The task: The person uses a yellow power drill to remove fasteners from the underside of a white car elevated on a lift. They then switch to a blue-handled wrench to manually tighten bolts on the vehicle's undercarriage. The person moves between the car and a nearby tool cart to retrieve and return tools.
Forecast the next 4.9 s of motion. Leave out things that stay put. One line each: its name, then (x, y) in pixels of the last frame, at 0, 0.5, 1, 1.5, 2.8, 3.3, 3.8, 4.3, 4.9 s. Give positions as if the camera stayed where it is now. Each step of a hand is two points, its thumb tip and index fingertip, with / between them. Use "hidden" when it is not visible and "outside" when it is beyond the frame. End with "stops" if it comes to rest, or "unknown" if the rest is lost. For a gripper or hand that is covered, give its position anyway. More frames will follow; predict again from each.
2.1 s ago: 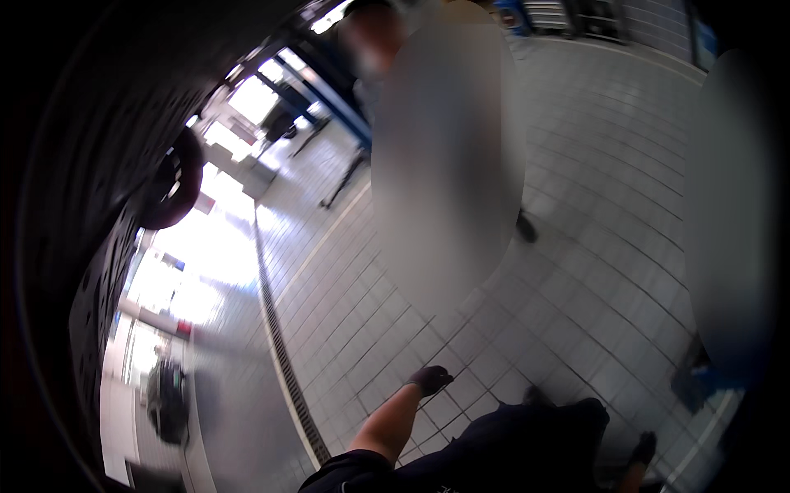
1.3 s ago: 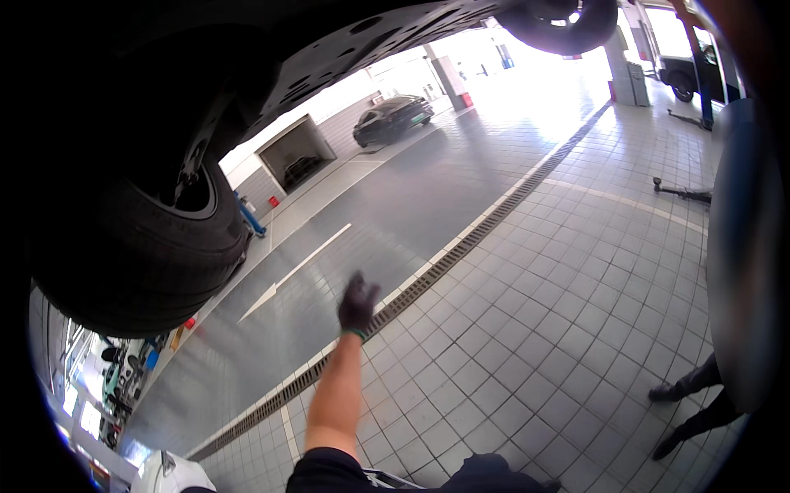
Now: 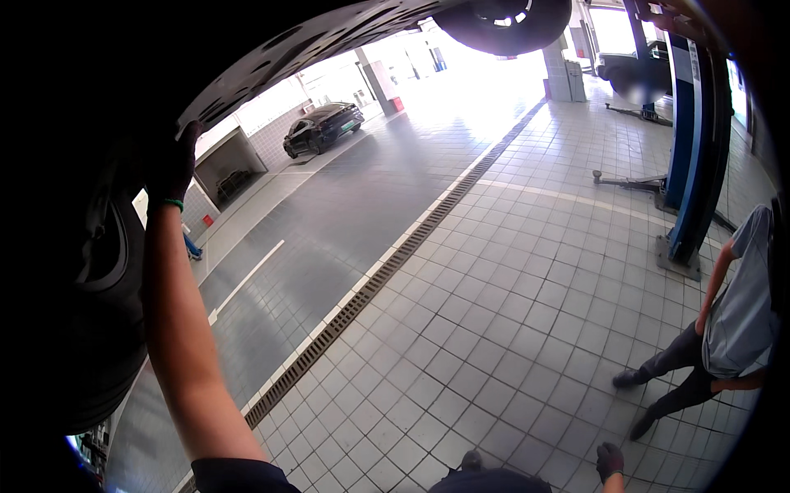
left hand: (200, 127)/(179, 122) outside/(440, 487) outside outside outside outside outside outside outside
right hand: (600, 450)/(602, 444) (625, 479)/(625, 476) (533, 422)/(533, 414) outside outside outside outside outside outside

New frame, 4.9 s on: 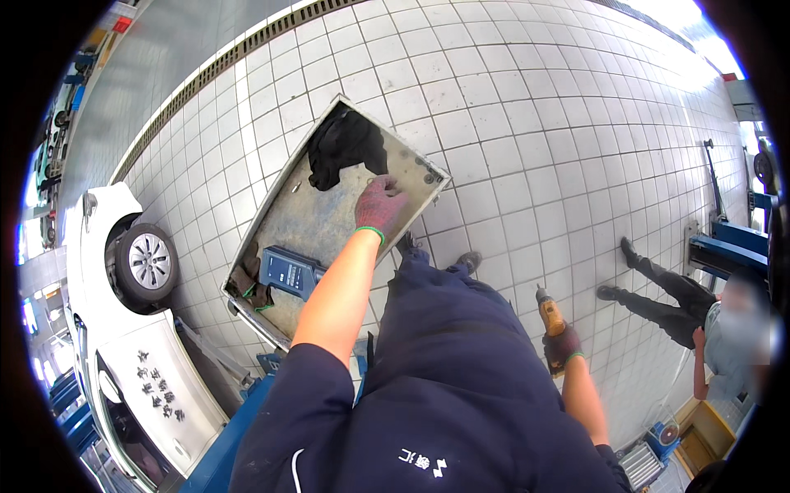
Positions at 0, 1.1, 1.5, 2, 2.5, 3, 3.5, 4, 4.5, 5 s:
yellow power drill: (552, 318) (515, 314) (534, 316) (547, 306) (594, 279) (639, 194) (667, 144) (672, 28) hidden hidden
small metal screwdriver bit socket: (296, 187) (297, 187) (394, 207) (607, 268) hidden hidden hidden hidden hidden hidden
left hand: (403, 198)/(390, 184) (303, 194)/(296, 188) (424, 225)/(421, 219) (605, 248)/(608, 239) (656, 238)/(655, 234) (701, 144)/(699, 149) (714, 91)/(715, 95) unknown
right hand: (545, 342)/(550, 327) (504, 334)/(516, 314) (527, 324)/(536, 307) (579, 340)/(596, 317) (625, 309)/(637, 292) (674, 210)/(680, 201) (698, 146)/(693, 141) unknown

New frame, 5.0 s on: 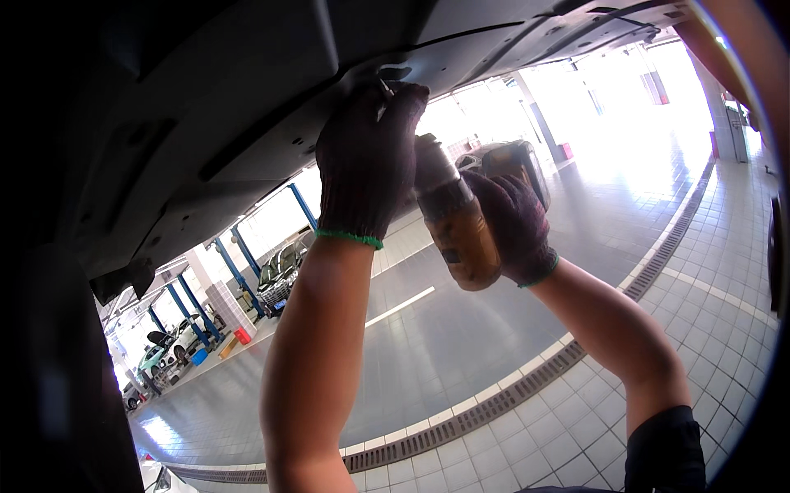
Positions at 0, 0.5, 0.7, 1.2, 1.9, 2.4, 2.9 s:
yellow power drill: (459, 218) (459, 222) (457, 225) (456, 215) (454, 223) (483, 216) (602, 208)
small metal screwdriver bit socket: (385, 89) (385, 88) (384, 89) hidden hidden (406, 107) (545, 91)
left hand: (410, 112)/(411, 99) (428, 111)/(415, 91) (413, 120)/(420, 94) (417, 96)/(402, 87) (412, 84)/(403, 73) (375, 77)/(381, 70) (347, 92)/(347, 79)
right hand: (458, 224)/(459, 187) (443, 236)/(446, 187) (440, 240)/(443, 191) (420, 241)/(422, 206) (440, 240)/(443, 206) (473, 229)/(477, 193) (597, 215)/(601, 180)

